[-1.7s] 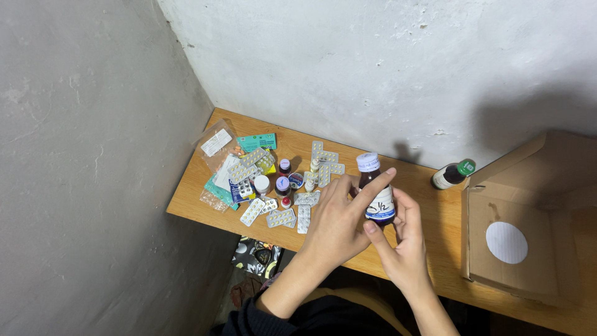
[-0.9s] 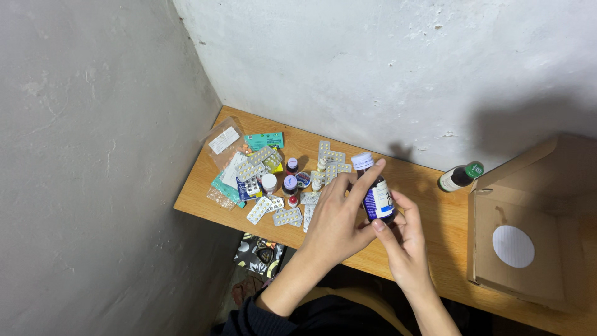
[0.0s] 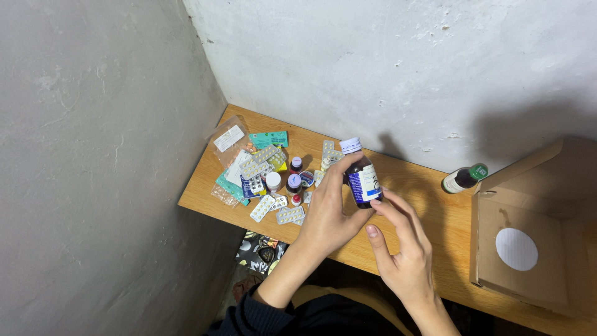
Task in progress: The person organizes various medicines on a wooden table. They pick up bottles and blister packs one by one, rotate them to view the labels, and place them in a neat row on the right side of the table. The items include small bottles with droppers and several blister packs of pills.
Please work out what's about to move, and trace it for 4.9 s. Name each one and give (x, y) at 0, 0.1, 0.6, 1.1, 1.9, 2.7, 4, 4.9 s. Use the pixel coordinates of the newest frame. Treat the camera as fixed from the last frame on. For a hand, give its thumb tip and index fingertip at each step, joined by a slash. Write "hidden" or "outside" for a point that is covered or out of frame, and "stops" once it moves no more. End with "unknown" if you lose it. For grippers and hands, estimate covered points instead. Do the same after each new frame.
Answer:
brown medicine bottle with blue-purple label: (362, 175) (362, 175) (363, 175) (364, 176) (387, 195) (389, 191) (402, 199) (422, 219)
left hand: (372, 204)/(357, 153) (373, 205)/(356, 153) (376, 205)/(356, 152) (378, 206)/(358, 152) (374, 217)/(399, 179) (383, 226)/(373, 166) (364, 222)/(370, 170) (403, 247)/(409, 209)
right hand: (368, 224)/(377, 200) (371, 225)/(381, 200) (374, 225)/(384, 202) (372, 225)/(381, 202) (368, 218)/(385, 192) (379, 210)/(384, 184) (390, 219)/(393, 196) (404, 233)/(422, 220)

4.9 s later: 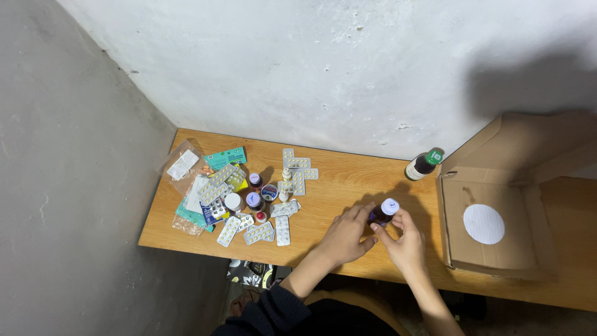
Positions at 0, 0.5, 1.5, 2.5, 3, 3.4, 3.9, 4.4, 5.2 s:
brown medicine bottle with blue-purple label: (382, 213) (417, 193) (417, 183) (409, 190) stops
brown medicine bottle with yellow label: (256, 203) (256, 203) (256, 203) (256, 203) (256, 203) (247, 197) (282, 201) (295, 197) (292, 195)
left hand: (373, 241)/(373, 202) (390, 233)/(392, 199) (385, 227)/(391, 201) (291, 239)/(289, 215) (246, 242)/(232, 220) (241, 238)/(222, 216) (289, 221)/(269, 187) (303, 215)/(272, 182) (299, 230)/(289, 187)
right hand: (373, 225)/(388, 209) (405, 202)/(422, 194) (406, 199)/(428, 184) (315, 241)/(315, 216) (262, 218)/(256, 193) (247, 202)/(240, 184) (283, 198)/(279, 174) (305, 236)/(301, 187) (311, 224)/(303, 202)

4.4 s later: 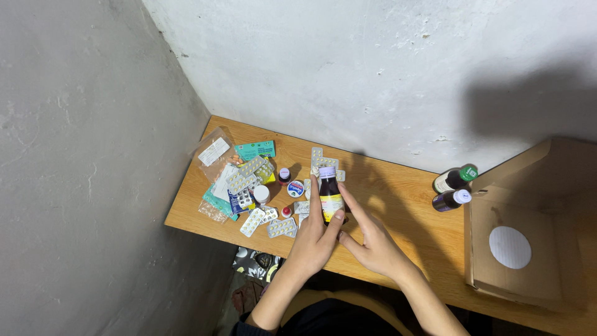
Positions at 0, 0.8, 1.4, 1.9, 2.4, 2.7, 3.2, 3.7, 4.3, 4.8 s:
left hand: (341, 214)/(311, 178) (337, 227)/(334, 184) (331, 221)/(329, 177) (331, 221)/(321, 181) (329, 221)/(320, 179) (329, 222)/(326, 180) (330, 223)/(331, 179) (335, 222)/(333, 178) (337, 223)/(332, 179) (330, 225)/(327, 179)
right hand: (339, 235)/(342, 186) (348, 224)/(345, 201) (339, 235)/(332, 219) (343, 234)/(345, 208) (342, 234)/(347, 206) (343, 233)/(347, 207) (342, 233)/(340, 213) (340, 238)/(328, 219) (339, 239)/(329, 221) (339, 239)/(344, 209)

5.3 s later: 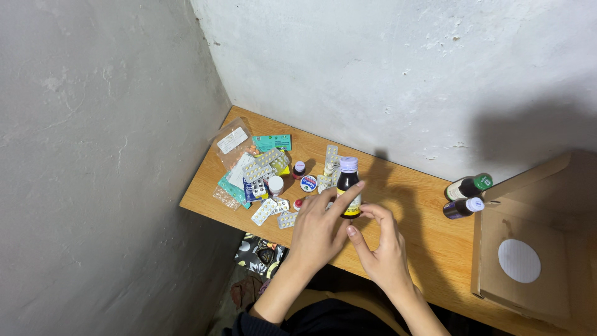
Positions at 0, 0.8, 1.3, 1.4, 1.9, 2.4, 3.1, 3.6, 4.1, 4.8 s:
brown medicine bottle with yellow label: (349, 189) (382, 195) (405, 215) (409, 226) (461, 235) stops
left hand: (347, 222)/(358, 182) (368, 229)/(373, 197) (386, 238)/(394, 216) (391, 249)/(400, 225) (418, 254)/(429, 226) (405, 261)/(429, 234) (408, 261)/(425, 234) (393, 262)/(405, 237) (368, 272)/(375, 248) (285, 232)/(281, 208)
right hand: (350, 228)/(365, 206) (374, 218)/(396, 194) (385, 235)/(403, 211) (392, 242)/(407, 222) (442, 241)/(462, 237) (445, 238)/(465, 235) (430, 250)/(465, 240) (396, 262)/(409, 241) (370, 256)/(367, 226) (314, 202)/(311, 184)

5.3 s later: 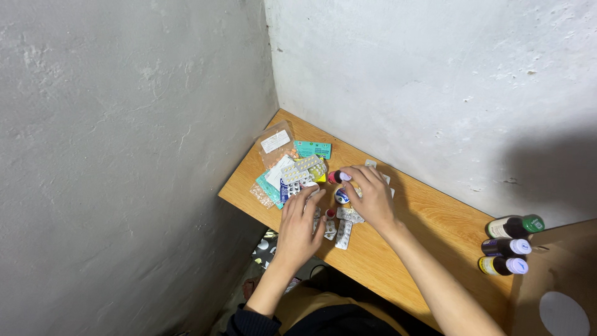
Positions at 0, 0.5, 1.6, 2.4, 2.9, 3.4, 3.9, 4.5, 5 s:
small brown medicine bottle with pink label: (339, 176) (398, 223) (407, 235) stops
left hand: (323, 218)/(321, 190) (403, 244)/(404, 195) (405, 255)/(414, 202) (403, 244)/(420, 201) (403, 246)/(413, 199) (402, 247)/(409, 199) (402, 248)/(416, 202) stops
right hand: (345, 183)/(343, 169) (408, 217)/(413, 197) (402, 248)/(431, 216) (406, 245)/(415, 221) (403, 244)/(422, 218) (402, 244)/(424, 216) (404, 246)/(415, 220) (403, 246)/(427, 218) (402, 248)/(425, 219)

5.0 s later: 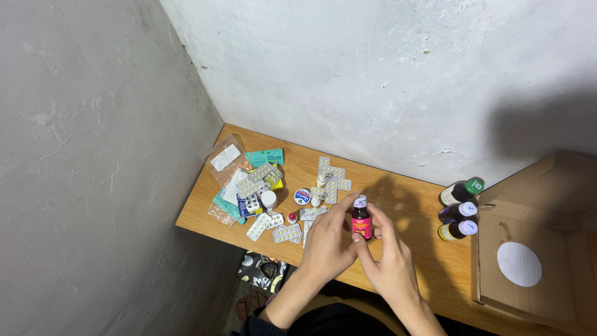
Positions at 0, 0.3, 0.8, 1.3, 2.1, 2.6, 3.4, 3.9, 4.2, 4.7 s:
small brown medicine bottle with pink label: (361, 219) (362, 221) (362, 222) (366, 226) (402, 237) (454, 261) (454, 253) (459, 253) stops
left hand: (358, 240)/(357, 191) (359, 241)/(356, 192) (359, 243)/(358, 194) (361, 248)/(360, 202) (371, 272)/(376, 245) (400, 283)/(413, 260) (411, 277)/(424, 252) (390, 280)/(407, 255) (366, 271)/(371, 252) (296, 241)/(299, 225)
right hand: (356, 237)/(371, 205) (357, 239)/(365, 209) (358, 240)/(373, 205) (358, 240)/(373, 212) (392, 245)/(411, 230) (440, 264)/(461, 258) (441, 260)/(461, 253) (425, 284)/(455, 277) (393, 276)/(401, 262) (348, 250)/(349, 230)

